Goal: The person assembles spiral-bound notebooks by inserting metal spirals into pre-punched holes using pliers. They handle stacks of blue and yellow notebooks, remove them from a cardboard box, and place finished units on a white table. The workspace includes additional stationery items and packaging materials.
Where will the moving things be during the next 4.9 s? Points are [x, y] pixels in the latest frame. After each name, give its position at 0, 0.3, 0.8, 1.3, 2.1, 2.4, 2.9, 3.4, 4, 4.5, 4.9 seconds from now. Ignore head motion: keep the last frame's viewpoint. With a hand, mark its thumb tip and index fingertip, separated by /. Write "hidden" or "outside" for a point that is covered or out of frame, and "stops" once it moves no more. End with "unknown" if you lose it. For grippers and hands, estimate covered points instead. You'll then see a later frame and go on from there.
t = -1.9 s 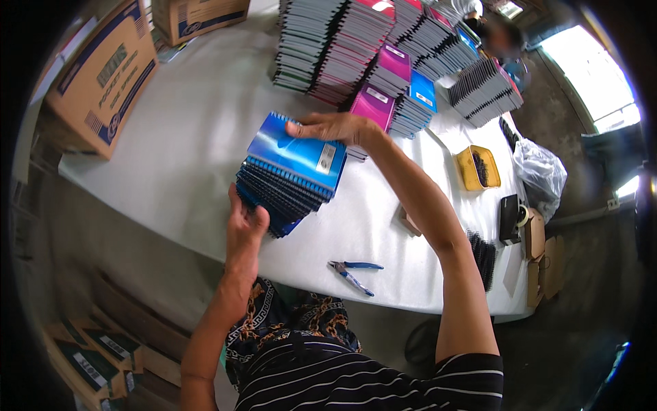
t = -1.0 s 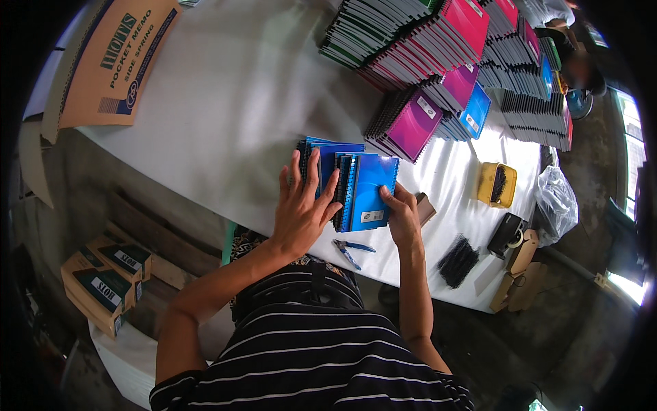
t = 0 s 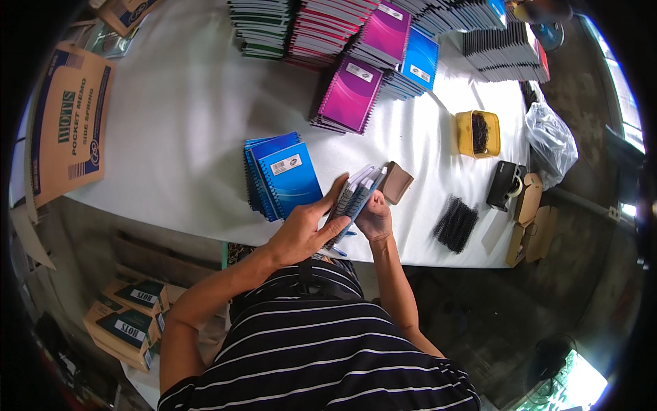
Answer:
small bunch of blue spiral notebooks: [355, 200] [366, 207] [394, 216] [412, 194] [443, 80] [425, 70] [426, 56] stops
stack of blue spiral notebooks: [284, 177] [284, 177] [284, 177] [284, 177] [284, 177] [284, 177] [284, 177] [284, 177] [293, 195] [406, 144] [386, 121]
left hand: [350, 220]/[341, 171] [363, 223]/[355, 185] [396, 233]/[386, 196] [416, 209]/[396, 162] [407, 165]/[372, 116] [384, 178]/[361, 132] [348, 175]/[333, 134] [214, 180]/[205, 172] [285, 203]/[270, 178] [404, 147]/[387, 127] [369, 150]/[366, 149]
right hand: [371, 200]/[355, 189] [380, 206]/[367, 193] [402, 214]/[390, 200] [416, 198]/[406, 178] [447, 71]/[423, 62] [426, 59]/[408, 57] [445, 56]/[454, 36] [384, 144]/[385, 124] [295, 184]/[303, 157] [409, 132]/[397, 128] [393, 109]/[393, 106]

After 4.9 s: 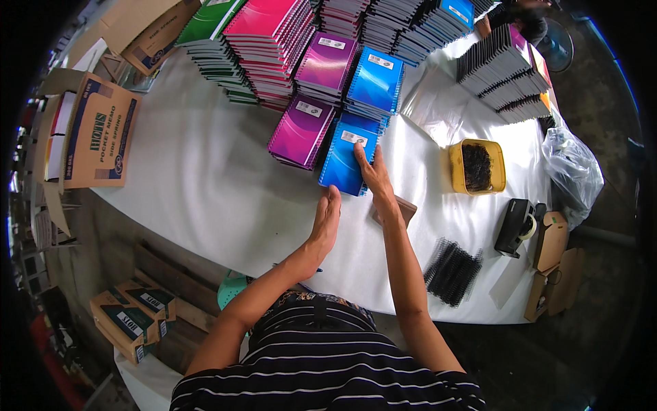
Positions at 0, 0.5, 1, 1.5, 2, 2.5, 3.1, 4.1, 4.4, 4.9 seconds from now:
stack of blue spiral notebooks: [349, 154] [357, 150] [344, 149] [347, 157] [314, 134] [306, 130] stops
short stack of purple spiral notebooks: [302, 132] [302, 132] [302, 132] [301, 141] [270, 121] [261, 123] stops
blue-handled pliers: [298, 271] [298, 271] [298, 271] [298, 271] [298, 271] [294, 268] [282, 263] stops
left hand: [335, 185]/[342, 187] [321, 170]/[322, 175] [258, 120]/[270, 121] [274, 139]/[286, 141] [242, 119]/[259, 119] [189, 137]/[170, 112] [65, 156]/[47, 134] [46, 160]/[35, 154] [42, 161]/[32, 155] [48, 158]/[39, 148]
right hand: [361, 143]/[372, 142] [388, 167]/[377, 160] [381, 146]/[365, 136] [376, 152]/[360, 145] [342, 133]/[333, 124] [297, 257]/[294, 236] [57, 130]/[60, 117] [91, 127]/[91, 129] [90, 132]/[91, 131] [90, 135]/[90, 133]

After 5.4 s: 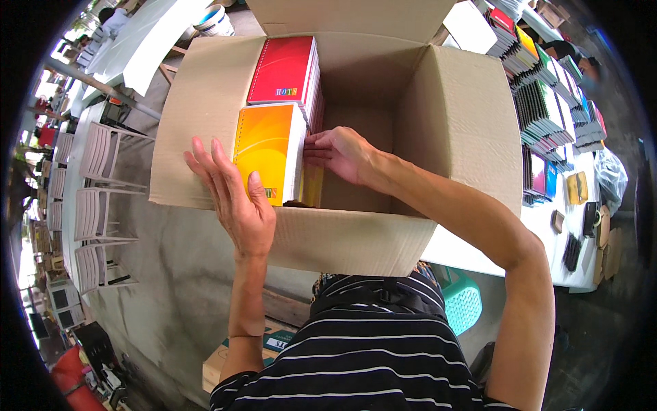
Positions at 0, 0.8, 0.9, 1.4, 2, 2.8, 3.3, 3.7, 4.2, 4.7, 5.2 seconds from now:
stack of unbound yellow notebooks: [268, 152] [270, 155] [270, 155] [271, 151] [514, 147] [536, 223] [546, 221] stops
left hand: [250, 170]/[216, 140] [253, 172]/[216, 142] [256, 171]/[216, 140] [253, 178]/[191, 151] [202, 184]/[159, 166] [191, 158]/[151, 147] [204, 171]/[170, 157] [242, 158]/[189, 147] [248, 171]/[206, 142] [253, 170]/[210, 142] [251, 173]/[213, 141]
right hand: [314, 144]/[301, 141] [316, 120]/[301, 145] [314, 113]/[294, 144] [272, 141]/[272, 144] [552, 136]/[502, 112] [544, 229]/[528, 229] [580, 224]/[575, 217] [398, 85]/[377, 92] [313, 159]/[306, 156] [318, 146]/[307, 146] [312, 149]/[305, 151]

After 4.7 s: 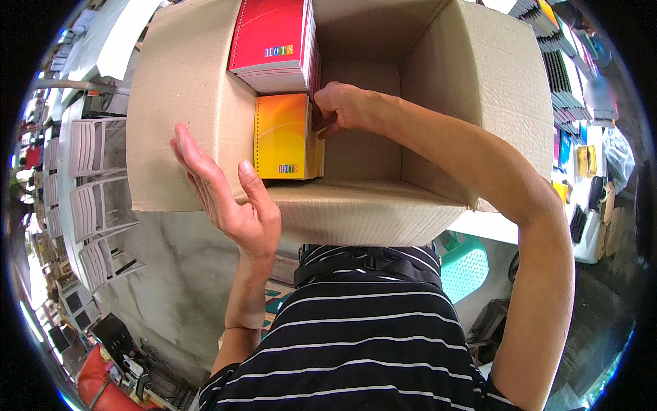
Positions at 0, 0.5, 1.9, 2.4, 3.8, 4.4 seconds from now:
right hand: [316, 109]/[303, 110] [309, 113]/[301, 115] [267, 127]/[273, 121] [262, 122]/[272, 122] [268, 142]/[288, 142] [301, 128]/[292, 129]

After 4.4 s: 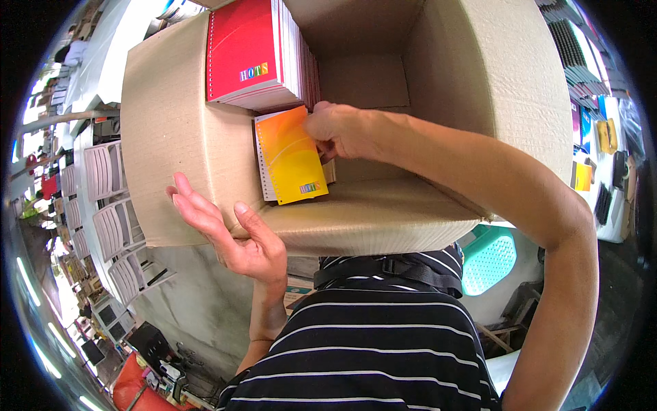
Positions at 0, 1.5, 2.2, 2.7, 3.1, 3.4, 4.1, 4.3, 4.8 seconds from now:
stack of unbound yellow notebooks: [289, 155] [280, 157] [282, 158] [277, 160] stops
right hand: [302, 139]/[293, 140] [309, 146]/[300, 132] [282, 157]/[290, 141] [275, 155]/[289, 143] [266, 163]/[294, 142] [249, 154]/[287, 137] [258, 153]/[275, 149] stops

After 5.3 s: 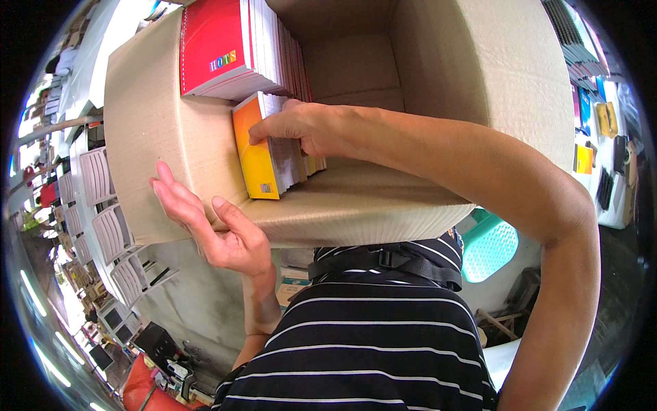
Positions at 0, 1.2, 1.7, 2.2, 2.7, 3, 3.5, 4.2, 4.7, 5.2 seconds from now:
stack of unbound yellow notebooks: [259, 146] [257, 146] [258, 144] [267, 141] [244, 147] [229, 148] hidden [562, 160] stops
left hand: [214, 198]/[149, 184] [215, 197]/[156, 178] [215, 198]/[158, 175] [215, 201]/[157, 186] [219, 214]/[153, 227] [223, 216]/[154, 235] [205, 208]/[142, 216] [178, 215]/[138, 201] [169, 213]/[143, 193] [217, 213]/[164, 218]
right hand: [246, 143]/[264, 135] [245, 142]/[283, 127] [249, 140]/[288, 129] [268, 138]/[300, 121] [307, 121]/[308, 119] [315, 123]/[321, 122] unknown

